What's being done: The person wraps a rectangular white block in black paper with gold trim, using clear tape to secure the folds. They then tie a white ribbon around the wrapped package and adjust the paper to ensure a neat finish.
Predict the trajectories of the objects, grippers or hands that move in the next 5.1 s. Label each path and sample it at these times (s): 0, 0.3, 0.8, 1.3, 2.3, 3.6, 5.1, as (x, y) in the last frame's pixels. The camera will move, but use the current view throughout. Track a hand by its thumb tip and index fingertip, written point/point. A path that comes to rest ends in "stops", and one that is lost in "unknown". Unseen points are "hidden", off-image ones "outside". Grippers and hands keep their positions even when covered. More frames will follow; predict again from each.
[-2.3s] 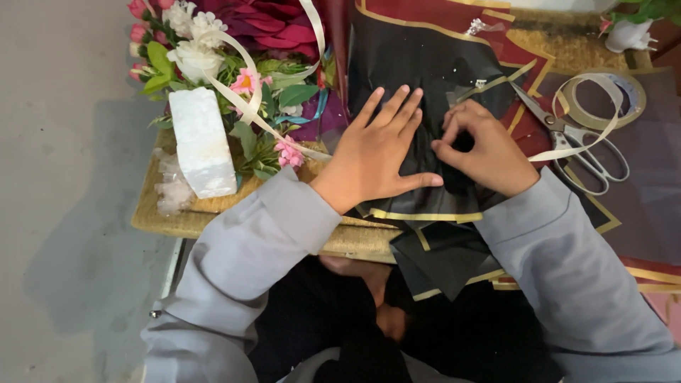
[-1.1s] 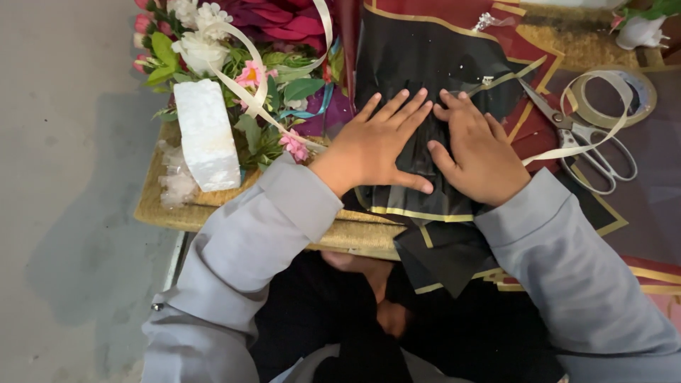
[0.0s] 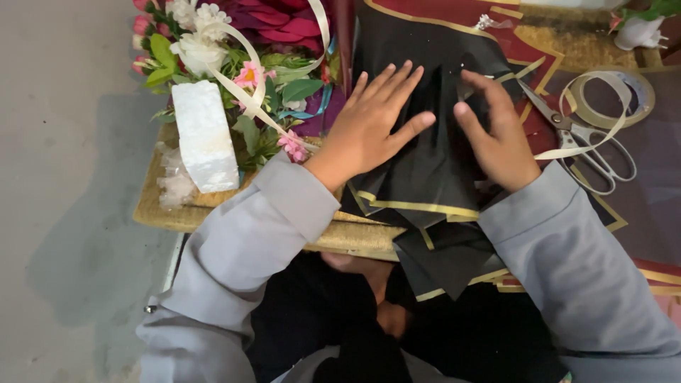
pleated black paper sheet with gold trim: (428, 154) (429, 157) (430, 158) (431, 159) (437, 159) (428, 168) (428, 175)
left hand: (430, 123)/(422, 70) (432, 139)/(437, 91) (437, 123)/(422, 58) (438, 128)/(456, 41) (444, 92)/(442, 80) (428, 92)/(429, 85) (430, 85)/(430, 98)
right hand: (456, 109)/(460, 76) (448, 119)/(447, 92) (450, 117)/(451, 93) (450, 94)/(454, 69) (465, 68)/(454, 63) (460, 85)/(456, 92) (456, 91)/(456, 105)

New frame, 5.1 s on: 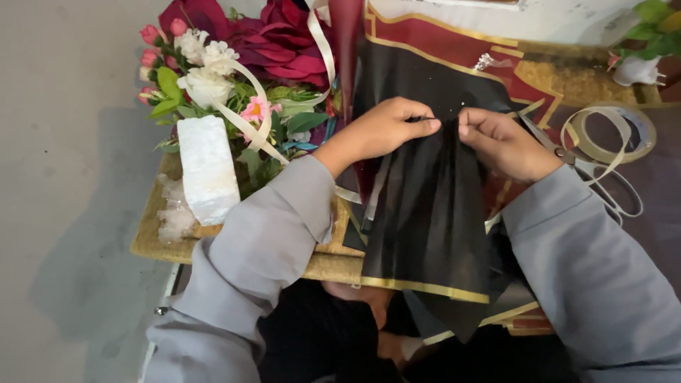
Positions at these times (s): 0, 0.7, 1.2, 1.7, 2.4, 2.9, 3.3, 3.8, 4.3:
pleated black paper sheet with gold trim: (431, 211) (431, 197) (429, 192) (474, 91) (426, 85) (435, 77) (443, 87) (457, 87) (435, 95)
left hand: (432, 123)/(432, 135) (417, 132)/(424, 125) (411, 121)/(413, 114) (437, 77)/(453, 47) (366, 119)/(391, 138) (401, 122)/(395, 113) (407, 127)/(404, 124) (404, 131)/(396, 127) (368, 109)/(360, 107)
right hand: (458, 128)/(458, 141) (465, 125)/(462, 128) (469, 123)/(471, 127) (544, 61)/(560, 67) (467, 169)/(452, 171) (457, 125)/(439, 102) (441, 121)/(432, 103) (439, 125)/(433, 132) (460, 137)/(462, 146)

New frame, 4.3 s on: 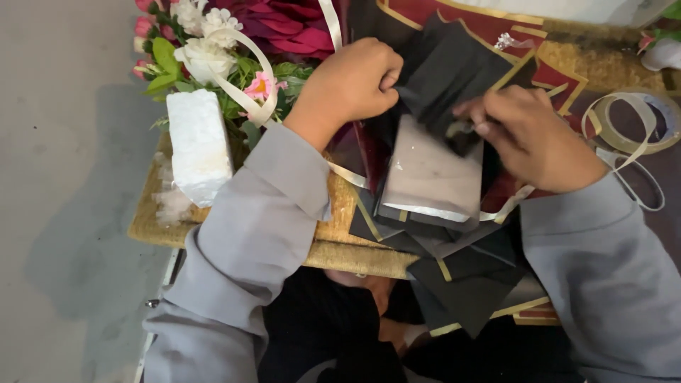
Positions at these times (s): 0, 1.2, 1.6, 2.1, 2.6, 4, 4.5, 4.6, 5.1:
pleated black paper sheet with gold trim: (455, 77) (465, 67) (468, 64) (379, 97) (379, 97) (379, 97) (379, 97) (379, 97) hidden
small piece of clear tape: hidden hidden (658, 45) (561, 44) (268, 98) (160, 141) (142, 137) (135, 136) hidden
left hand: (380, 90)/(372, 88) (386, 111)/(384, 108) (389, 105)/(391, 105) (441, 75)/(494, 50) (247, 101)/(253, 91) (154, 161)/(166, 168) (139, 150)/(152, 138) (133, 157)/(155, 156) (285, 69)/(298, 57)
right hand: (480, 123)/(482, 134) (615, 71)/(604, 83) (651, 57)/(656, 67) (576, 53)/(584, 59) (261, 96)/(272, 88) (200, 125)/(193, 140) (196, 142)/(195, 162) (184, 150)/(190, 165) (332, 108)/(356, 109)

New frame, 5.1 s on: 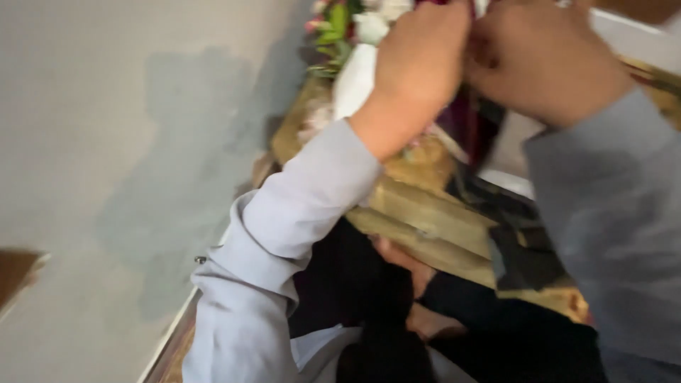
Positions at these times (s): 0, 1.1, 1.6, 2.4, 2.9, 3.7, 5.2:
pleated black paper sheet with gold trim: hidden (626, 73) (588, 104) (524, 161) (518, 164) (521, 163) (533, 166)
left hand: (443, 34)/(452, 29) (586, 36)/(582, 26) (577, 21)/(572, 9) (525, 87)/(513, 79) (513, 108)/(507, 91) (513, 124)/(529, 112) (530, 155)/(542, 120)
right hand: (475, 66)/(489, 71) (661, 95)/(666, 87) (669, 56)/outside (563, 119)/(610, 91) (565, 129)/(538, 115) (550, 126)/(556, 125) (561, 138)/(553, 115)

